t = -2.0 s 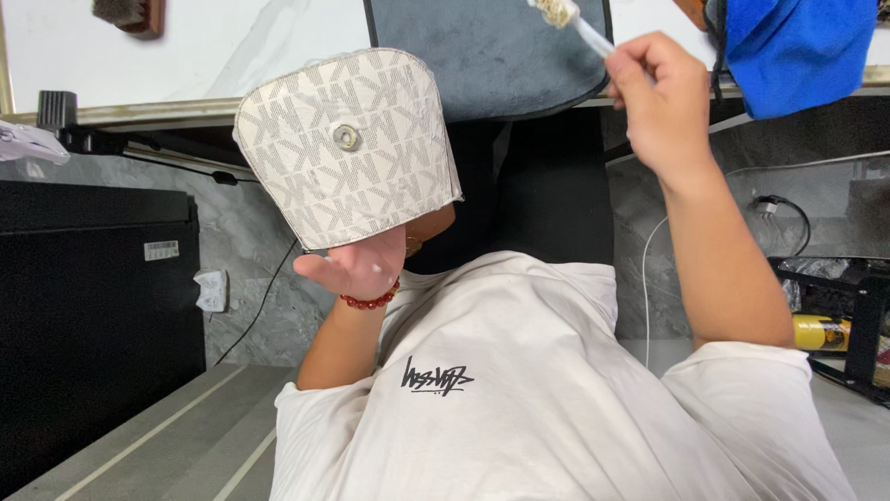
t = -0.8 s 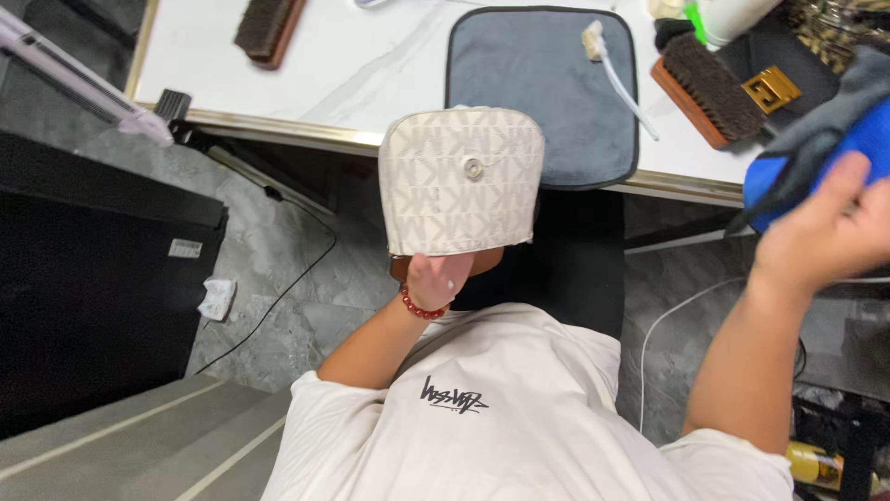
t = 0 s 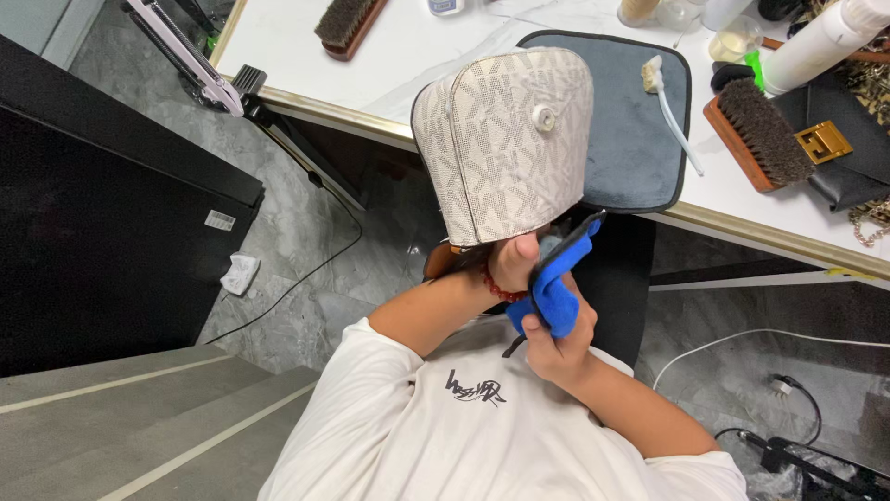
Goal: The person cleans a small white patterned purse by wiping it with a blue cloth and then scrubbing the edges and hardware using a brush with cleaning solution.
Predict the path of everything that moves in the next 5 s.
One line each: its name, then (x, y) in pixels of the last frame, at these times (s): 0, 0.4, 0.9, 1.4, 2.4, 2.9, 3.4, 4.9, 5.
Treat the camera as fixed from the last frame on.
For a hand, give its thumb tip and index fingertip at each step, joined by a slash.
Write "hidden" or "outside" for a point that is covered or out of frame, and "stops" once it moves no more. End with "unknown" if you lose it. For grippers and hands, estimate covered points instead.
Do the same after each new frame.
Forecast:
white patterned purse: (506, 143) (509, 147) (538, 162) (504, 153) (511, 195) (483, 182) (488, 196) (493, 191) (494, 187)
blue and gray cloth: (556, 278) (538, 271) (622, 203) (561, 188) (609, 212) (567, 193) (569, 217) (585, 232) (593, 228)
left hand: (529, 259)/(563, 264) (448, 235)/(539, 190) (463, 231)/(528, 170) (415, 216)/(512, 191) (397, 237)/(494, 180) (398, 230)/(499, 174) (402, 285)/(490, 199) (374, 226)/(470, 167) (373, 218)/(471, 167)
right hand: (534, 320)/(548, 278) (517, 334)/(521, 292) (529, 315)/(543, 232) (499, 275)/(501, 235) (614, 209)/(618, 186) (532, 244)/(544, 206) (520, 273)/(529, 240) (586, 236)/(598, 200) (579, 255)/(590, 218)

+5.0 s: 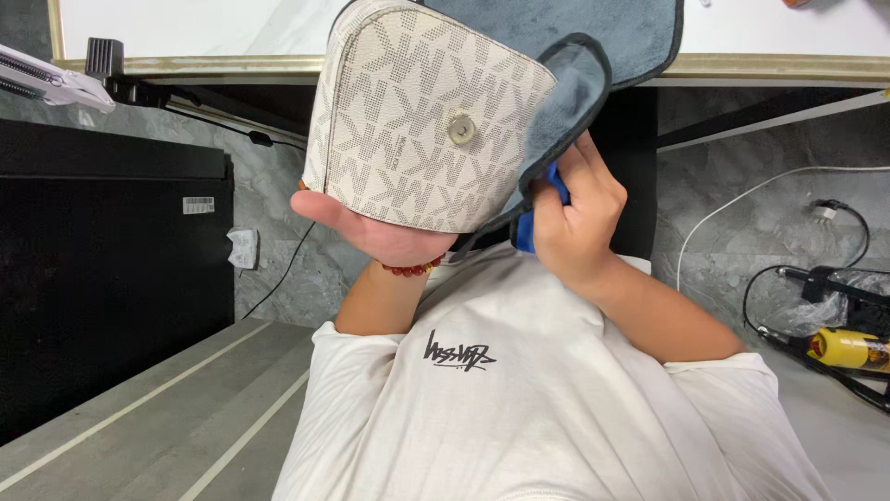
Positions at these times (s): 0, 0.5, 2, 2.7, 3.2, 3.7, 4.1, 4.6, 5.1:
white patterned purse: (424, 122) (409, 132) (424, 106) (434, 122) (444, 141) (459, 145) (454, 142) (474, 141) (498, 76)
blue and gray cloth: (559, 132) (530, 138) (604, 184) (548, 122) (536, 137) (588, 146) (585, 133) (539, 97) (507, 115)
left hand: (300, 208)/(386, 108) (314, 245)/(392, 130) (274, 152)/(370, 72) (409, 218)/(476, 140) (415, 231)/(503, 192) (365, 251)/(445, 191) (354, 250)/(427, 138) (469, 261)/(531, 158) (510, 299)/(555, 264)
right hand: (551, 168)/(552, 120) (474, 218)/(488, 170) (568, 199)/(575, 156) (505, 213)/(501, 154) (512, 200)/(510, 161) (614, 224)/(573, 159) (555, 247)/(547, 171) (506, 200)/(492, 126) (526, 247)/(477, 170)

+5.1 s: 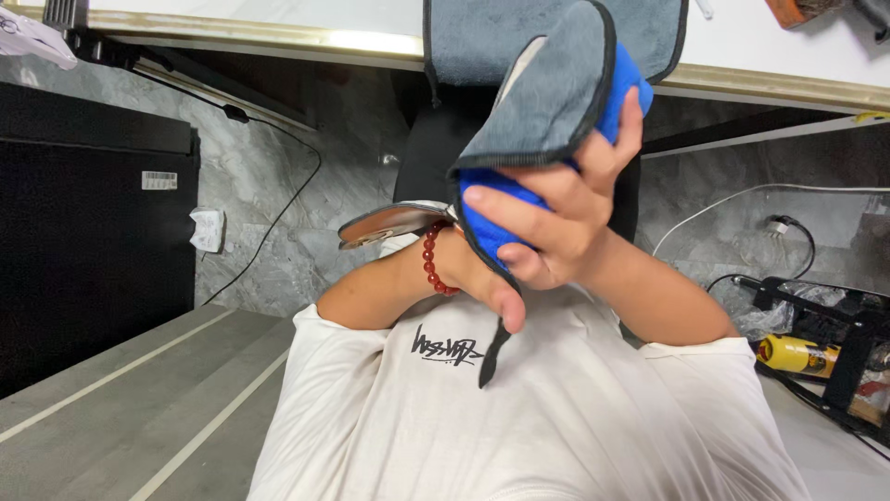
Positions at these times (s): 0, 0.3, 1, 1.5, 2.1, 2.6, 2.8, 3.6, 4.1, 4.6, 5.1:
white patterned purse: (515, 72) (539, 184) (511, 162) (534, 227) (451, 125) (442, 124) (431, 104) (470, 110) (440, 101) (444, 137) (468, 178)
blue and gray cloth: (549, 125) (617, 178) (587, 145) (514, 110) (587, 122) (585, 83) (558, 123) (617, 132) (482, 257) (514, 285) (578, 197)
left hand: (505, 305)/(550, 270) (522, 364)/(583, 248) (516, 338)/(576, 230) (456, 358)/(532, 257) (362, 216)/(442, 122) (373, 208)/(448, 111) (346, 174)/(441, 109) (316, 130)/(441, 74) (303, 120)/(404, 70) (295, 141)/(394, 75) (391, 217)/(494, 131)
right hand: (555, 269)/(506, 179) (647, 130)/(582, 93) (552, 217)/(597, 117) (576, 113)/(507, 104) (541, 198)/(572, 117) (528, 169)/(547, 95) (483, 235)/(488, 170) (549, 207)/(582, 144) (456, 267)/(447, 259) (457, 282)/(451, 266) (545, 236)/(593, 193)

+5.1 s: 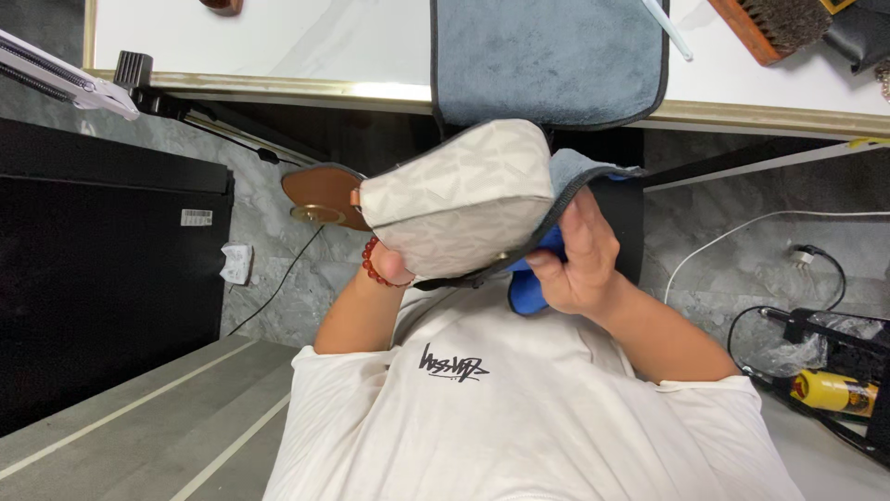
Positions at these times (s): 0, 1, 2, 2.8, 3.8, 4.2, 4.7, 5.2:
white patterned purse: (456, 198) (440, 191) (419, 195) (454, 124) (456, 138) (425, 123) (418, 113) (453, 125)
blue and gray cloth: (559, 209) (524, 136) (532, 127) (549, 142) (548, 179) (532, 166) (542, 186) (519, 180)
left hand: (387, 236)/(478, 155) (513, 257)/(550, 188) (437, 180)/(526, 161) (317, 202)/(448, 104) (351, 230)/(429, 138) (309, 184)/(397, 103) (301, 161)/(372, 65) (384, 221)/(439, 137)
right hand: (534, 249)/(570, 203) (513, 235)/(501, 179) (493, 226)/(485, 190) (481, 243)/(468, 214) (585, 114)/(606, 27) (476, 230)/(499, 189) (540, 221)/(557, 211) (528, 201)/(504, 175)

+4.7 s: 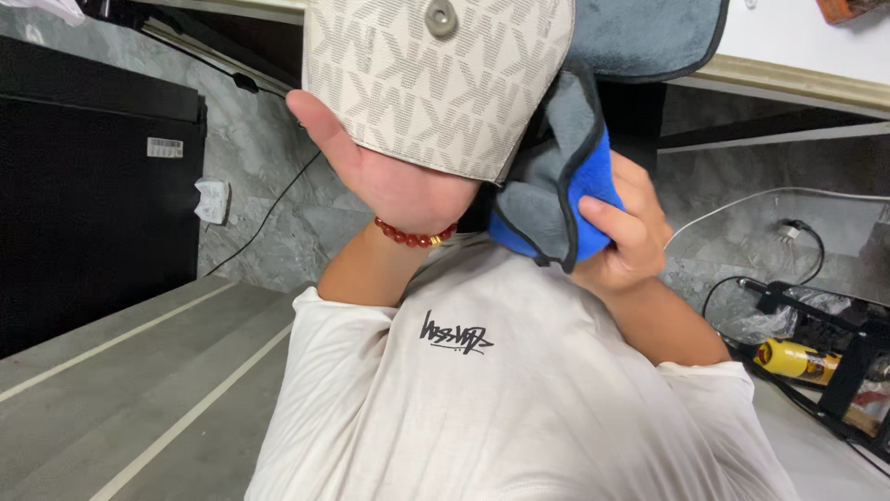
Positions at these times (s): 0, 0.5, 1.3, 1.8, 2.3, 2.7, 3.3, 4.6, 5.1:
white patterned purse: (434, 77) (468, 94) (561, 55) (511, 189) (531, 166) (521, 192) (467, 131) (462, 95) (458, 88)
blue and gray cloth: (559, 174) (534, 164) (549, 169) (606, 108) (653, 100) (647, 185) (596, 155) (613, 198) (517, 219)
left hand: (298, 117)/(388, 13) (383, 193)/(451, 106) (495, 300)/(544, 226) (481, 321)/(546, 252) (459, 256)/(525, 176) (432, 210)/(507, 101) (355, 254)/(431, 109) (274, 98)/outside (311, 95)/(417, 9)
right hand: (552, 211)/(573, 203) (540, 188)/(519, 157) (521, 250)/(484, 196) (600, 165)/(566, 118) (559, 84)/(584, 42) (562, 120)/(603, 61) (599, 118)/(632, 64) (626, 235)/(685, 181) (514, 248)/(529, 224)

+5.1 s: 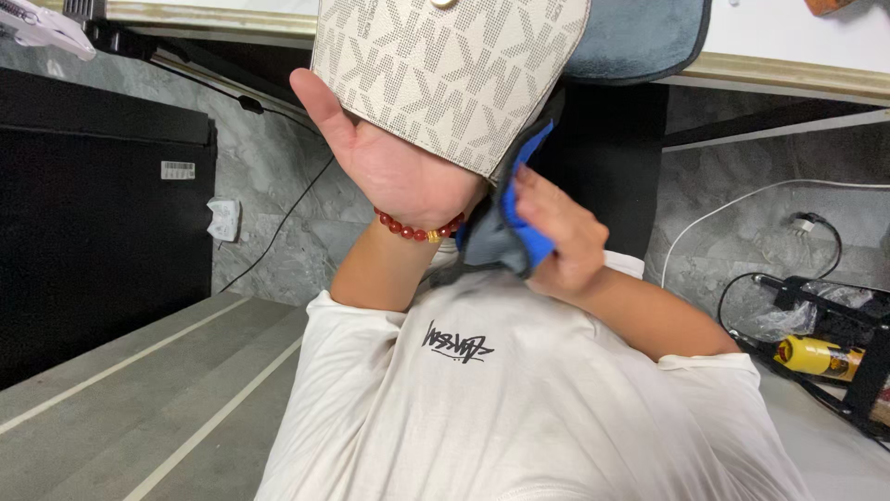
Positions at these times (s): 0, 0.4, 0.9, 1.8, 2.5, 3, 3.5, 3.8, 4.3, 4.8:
white patterned purse: (448, 72) (467, 73) (457, 71) (448, 90) (434, 83) (453, 74) (449, 60) (452, 52) (450, 61) (443, 69)
blue and gray cloth: (515, 202) (584, 189) (627, 129) (572, 145) (587, 139) (590, 152) (582, 160) (556, 174) (621, 137) (654, 155)
left hand: (303, 86)/outside (356, 66)/outside (467, 88)/(523, 52) (501, 138)/(538, 93) (452, 116)/(517, 71) (429, 107)/(509, 60) (365, 90)/(447, 7) (361, 86)/(440, 5) (334, 123)/(421, 19) (314, 161)/(391, 49)
right hand: (512, 232)/(526, 206) (590, 179)/(568, 165) (658, 123)/(642, 100) (586, 120)/(591, 101) (585, 148)/(593, 114) (593, 133)/(604, 136) (569, 188)/(579, 165) (526, 219)/(525, 202) (617, 173)/(654, 133) (709, 170)/(741, 141)

